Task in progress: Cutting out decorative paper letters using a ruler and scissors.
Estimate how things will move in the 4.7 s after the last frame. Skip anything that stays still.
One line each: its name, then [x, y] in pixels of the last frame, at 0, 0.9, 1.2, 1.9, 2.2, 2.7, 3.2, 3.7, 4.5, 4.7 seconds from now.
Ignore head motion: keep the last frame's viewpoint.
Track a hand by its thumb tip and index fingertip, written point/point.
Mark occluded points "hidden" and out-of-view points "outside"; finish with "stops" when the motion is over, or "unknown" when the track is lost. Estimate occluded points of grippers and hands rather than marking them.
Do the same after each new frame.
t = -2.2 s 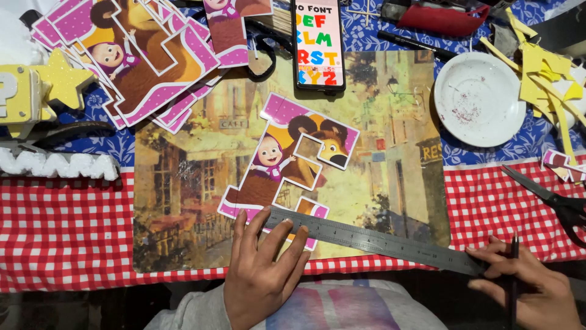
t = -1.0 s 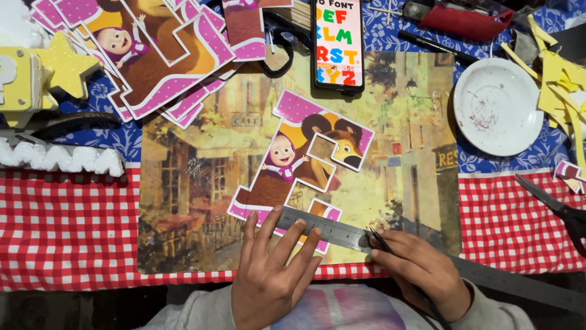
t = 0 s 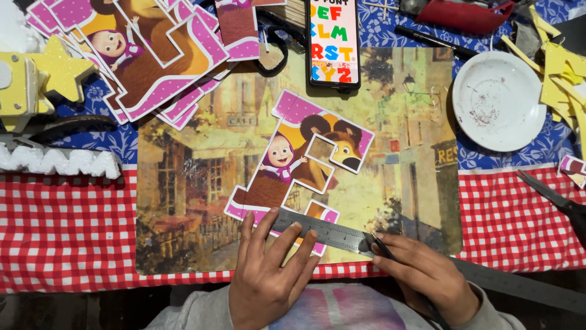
long steel ruler: [444, 266] [446, 269] [450, 250] [444, 247] [440, 246] [437, 247] [438, 249] [438, 249] [438, 260] [438, 263]
black pencil: [412, 282] [480, 289] [478, 272] [471, 271] [473, 272] [486, 274] [489, 276] [491, 278] [484, 291] [486, 290]
right hand: [389, 271]/[379, 256] [472, 282]/[463, 268] [468, 266]/[453, 247] [445, 266]/[443, 247] [446, 267]/[445, 246] [456, 267]/[457, 248] [459, 267]/[463, 249] [462, 267]/[467, 249] [469, 287]/[463, 264] [474, 290]/[463, 271]

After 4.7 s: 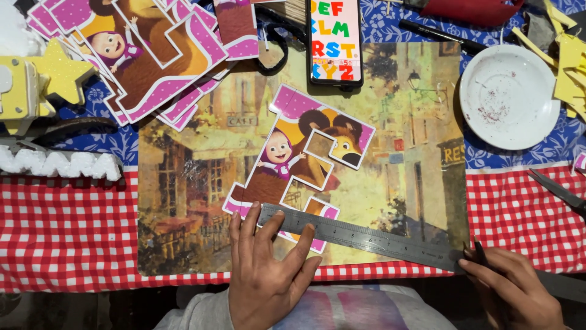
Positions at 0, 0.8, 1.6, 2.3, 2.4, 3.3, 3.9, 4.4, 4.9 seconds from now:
black pencil: [490, 284] [492, 284] [502, 281] [513, 280] stops
right hand: [477, 284]/[466, 265] [472, 284]/[467, 264] [478, 286]/[477, 260] [487, 280]/[486, 255] [485, 280]/[483, 252] [481, 282]/[481, 256] [480, 281]/[483, 255] stops

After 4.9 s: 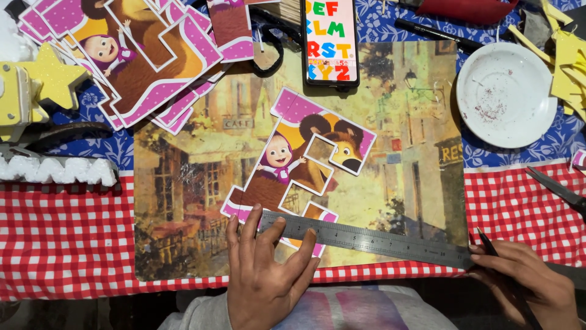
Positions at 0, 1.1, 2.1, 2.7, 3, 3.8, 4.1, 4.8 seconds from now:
black pencil: [508, 279] [349, 219] [344, 219] [356, 216] [369, 214] [391, 215] [438, 215] [478, 277]
left hand: [317, 259]/[311, 234] [309, 260]/[307, 233] [309, 261]/[307, 235] [310, 258]/[307, 231] [310, 257]/[306, 231] [311, 256]/[307, 230] [311, 257]/[308, 231] [309, 259]/[292, 223]
right hand: [478, 279]/[480, 254] [313, 221]/[309, 211] [309, 220]/[306, 209] [319, 218]/[314, 211] [332, 217]/[329, 214] [353, 218]/[351, 216] [390, 208]/[382, 203] [476, 282]/[457, 258]

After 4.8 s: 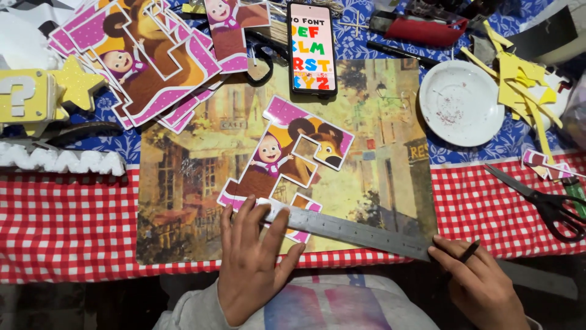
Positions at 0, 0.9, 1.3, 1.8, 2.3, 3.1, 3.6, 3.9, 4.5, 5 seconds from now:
long steel ruler: [412, 247] [453, 198] [444, 201] [441, 213] [402, 247] [391, 228] [391, 230] [393, 227] [402, 237] [400, 250]
black pencil: [457, 266] [517, 267] [512, 260] [515, 262] [454, 261] [447, 239] [458, 249] [456, 246] [459, 245] [454, 266]
pink cartoon paper letter E: [282, 169] [317, 196] [298, 202] [320, 192] [315, 178] [316, 174] [316, 174] [316, 174] [314, 182] [314, 185]
left hand: [300, 247]/[283, 210] [294, 291]/[292, 263] [228, 207]/[234, 192] [297, 284]/[303, 248] [320, 266]/[327, 243] [314, 256]/[316, 233] [307, 252]/[312, 229] [309, 248]/[312, 222] [313, 271]/[312, 256] [296, 273]/[304, 250]
right hand: [457, 273]/[436, 248] [483, 260]/[501, 248] [479, 257]/[494, 240] [478, 264]/[493, 246] [429, 268]/[431, 243] [422, 247]/[420, 225] [451, 257]/[432, 237] [441, 253]/[433, 234] [444, 259]/[439, 243] [458, 278]/[438, 254]

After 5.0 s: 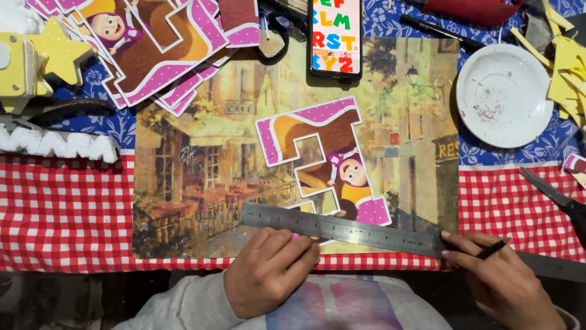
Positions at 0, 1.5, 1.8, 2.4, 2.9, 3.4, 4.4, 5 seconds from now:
left hand: [305, 268]/[315, 246] [303, 272]/[306, 249] stops
right hand: [472, 276]/[454, 252] [467, 270]/[447, 245] [461, 267]/[441, 239] [457, 269]/[440, 239] [458, 275]/[441, 245] stops

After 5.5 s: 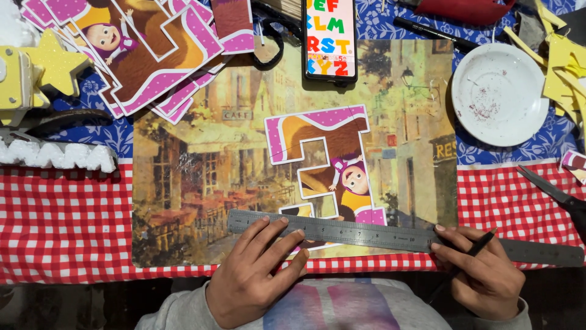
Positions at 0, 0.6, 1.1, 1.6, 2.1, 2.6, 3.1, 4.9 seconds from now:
black pencil: [463, 263] [462, 268] [461, 269] [463, 269] [464, 269] [449, 278] [351, 224] [400, 209]
left hand: [301, 273]/[304, 252] [301, 272]/[302, 253] [301, 273]/[303, 253] [302, 274]/[303, 253] [300, 272]/[304, 254] [295, 271]/[308, 248] [301, 270]/[306, 243] [303, 266]/[311, 238]
right hand: [459, 272]/[441, 241] [455, 276]/[441, 245] [455, 275]/[441, 244] [457, 275]/[442, 245] [457, 272]/[445, 246] [403, 244]/[396, 227] [314, 224]/[310, 214] [366, 213]/[364, 211]

